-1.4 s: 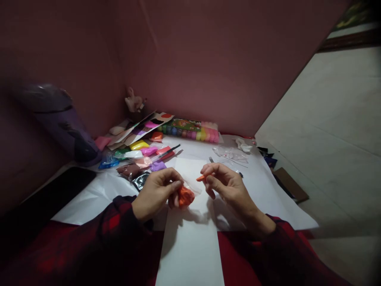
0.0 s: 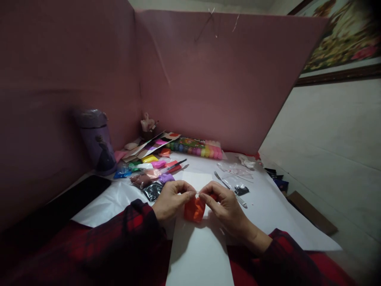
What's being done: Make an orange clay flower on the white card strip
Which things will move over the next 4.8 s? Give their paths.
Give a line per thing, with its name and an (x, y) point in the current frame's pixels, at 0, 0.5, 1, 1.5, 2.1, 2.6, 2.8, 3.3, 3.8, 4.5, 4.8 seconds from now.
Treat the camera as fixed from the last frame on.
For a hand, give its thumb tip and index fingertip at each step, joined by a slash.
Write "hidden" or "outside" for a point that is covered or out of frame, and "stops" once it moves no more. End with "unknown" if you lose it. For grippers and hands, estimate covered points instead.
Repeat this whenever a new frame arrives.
left hand: (199, 193)/(195, 196) (197, 193)/(195, 196) (198, 194)/(196, 198) (202, 196)/(197, 200) (202, 199)/(197, 199) (203, 195)/(197, 200) (203, 196)/(198, 201) (205, 200)/(196, 201) (204, 198)/(197, 201) (202, 198)/(198, 203) (202, 194)/(197, 198)

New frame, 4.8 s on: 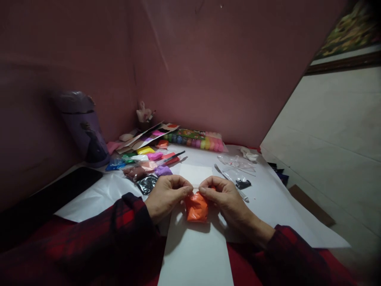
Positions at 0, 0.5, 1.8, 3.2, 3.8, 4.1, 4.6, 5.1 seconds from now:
bag of orange clay: (196, 207) (195, 207) (195, 207) (193, 204) (194, 207) (190, 209) (184, 183) (156, 146)
small piece of orange clay: hidden hidden hidden (212, 189) (212, 186) (212, 184) (212, 181) (206, 185)
left hand: (199, 188)/(193, 192) (199, 189)/(194, 192) (195, 188)/(192, 191) (198, 187)/(191, 190) (200, 189)/(194, 192) (199, 189)/(191, 192) (182, 166)/(178, 172) (195, 177)/(189, 181)
right hand: (198, 188)/(202, 192) (199, 189)/(201, 191) (199, 188)/(201, 193) (198, 186)/(201, 190) (198, 190)/(201, 195) (197, 190)/(200, 194) (203, 177)/(204, 175) (199, 186)/(200, 186)

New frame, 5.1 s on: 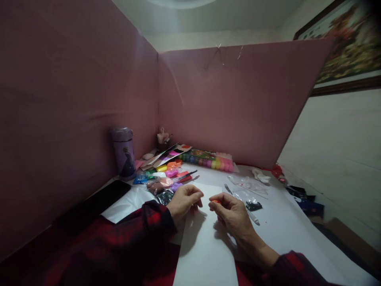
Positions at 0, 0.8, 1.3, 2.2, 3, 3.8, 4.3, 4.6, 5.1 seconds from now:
small piece of orange clay: (215, 202) (209, 199) (211, 199) (211, 198) (209, 197) (210, 200) (211, 199) (210, 200) (206, 198)
left hand: (205, 194)/(200, 197) (214, 193)/(211, 201) (214, 196)/(210, 201) (216, 197)/(214, 199) (215, 196)/(210, 198) (215, 199)/(210, 201) (214, 199)/(211, 197) (213, 200)/(213, 200) (212, 199)/(208, 193)
right hand: (208, 201)/(210, 202) (211, 203)/(210, 201) (211, 202)/(210, 198) (209, 201)/(209, 197) (209, 201)/(210, 199) (210, 201)/(212, 202) (213, 197)/(213, 201) (216, 194)/(214, 194) (217, 193)/(213, 201)

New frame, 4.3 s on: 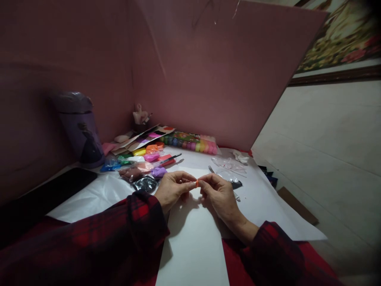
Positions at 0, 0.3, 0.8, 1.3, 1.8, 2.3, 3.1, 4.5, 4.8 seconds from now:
small piece of orange clay: (197, 183) (196, 184) (192, 182) (186, 180) hidden hidden hidden hidden hidden
black and grey pen: (170, 159) (170, 159) (170, 159) (170, 159) (165, 159) (179, 158) (207, 173) (216, 169) (213, 167)
white card strip: (193, 232) (193, 232) (193, 232) (193, 232) (193, 232) (193, 232) (193, 232) (201, 211) (201, 210)
left hand: (200, 183)/(196, 181) (199, 184)/(199, 184) (198, 183)/(193, 177) (197, 182)/(193, 175) (182, 173)/(182, 174) unknown
right hand: (199, 180)/(199, 184) (203, 177)/(200, 177) (203, 176)/(199, 184) (205, 175)/(203, 183) (175, 160)/(170, 158) (184, 163)/(182, 164) (206, 175)/(201, 175) (205, 164)/(204, 168) (206, 162)/(199, 161)

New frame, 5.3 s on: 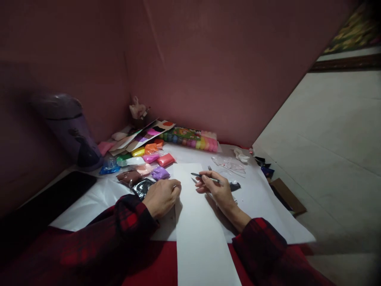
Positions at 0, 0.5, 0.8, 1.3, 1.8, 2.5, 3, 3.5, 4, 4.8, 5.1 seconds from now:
black and grey pen: (206, 178) (204, 178) (203, 177) (202, 178) (203, 179) (204, 184) (206, 189) (209, 195) (211, 200) (213, 211) (213, 216)
left hand: (176, 188)/(181, 192) (176, 191)/(178, 199) (176, 191)/(178, 199) (176, 191)/(178, 199) (176, 192)/(176, 199) (176, 191)/(177, 199) (177, 191)/(179, 198) (177, 192)/(178, 199) (178, 192)/(179, 198) (178, 191)/(180, 196) (178, 191)/(181, 193)
right hand: (202, 175)/(201, 175) (199, 177)/(198, 174) (199, 177)/(197, 174) (198, 177)/(196, 175) (198, 178)/(196, 176) (201, 182)/(199, 183) (204, 187)/(201, 191) (208, 194)/(206, 199) (209, 198)/(208, 205) (212, 210)/(212, 217) (211, 216)/(210, 223)

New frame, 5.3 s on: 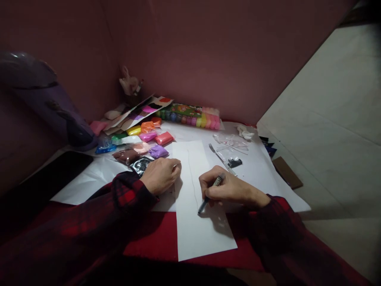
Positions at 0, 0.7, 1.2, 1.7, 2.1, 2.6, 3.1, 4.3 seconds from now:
black and grey pen: (210, 195) (211, 208) (213, 216) (212, 221) (215, 177) (206, 160) (202, 162) (204, 139)
left hand: (176, 167)/(178, 172) (177, 167)/(179, 171) (176, 167)/(181, 167) (176, 167)/(181, 166) (177, 167)/(181, 168) (180, 161)/(180, 162) (179, 155)/(182, 156) (175, 148)/(179, 155)
right hand: (209, 194)/(208, 201) (210, 212)/(212, 218) (212, 221)/(216, 226) (211, 227)/(218, 231) (210, 172)/(209, 178) (202, 160)/(198, 156) (198, 165)/(190, 157) (204, 132)/(197, 137)

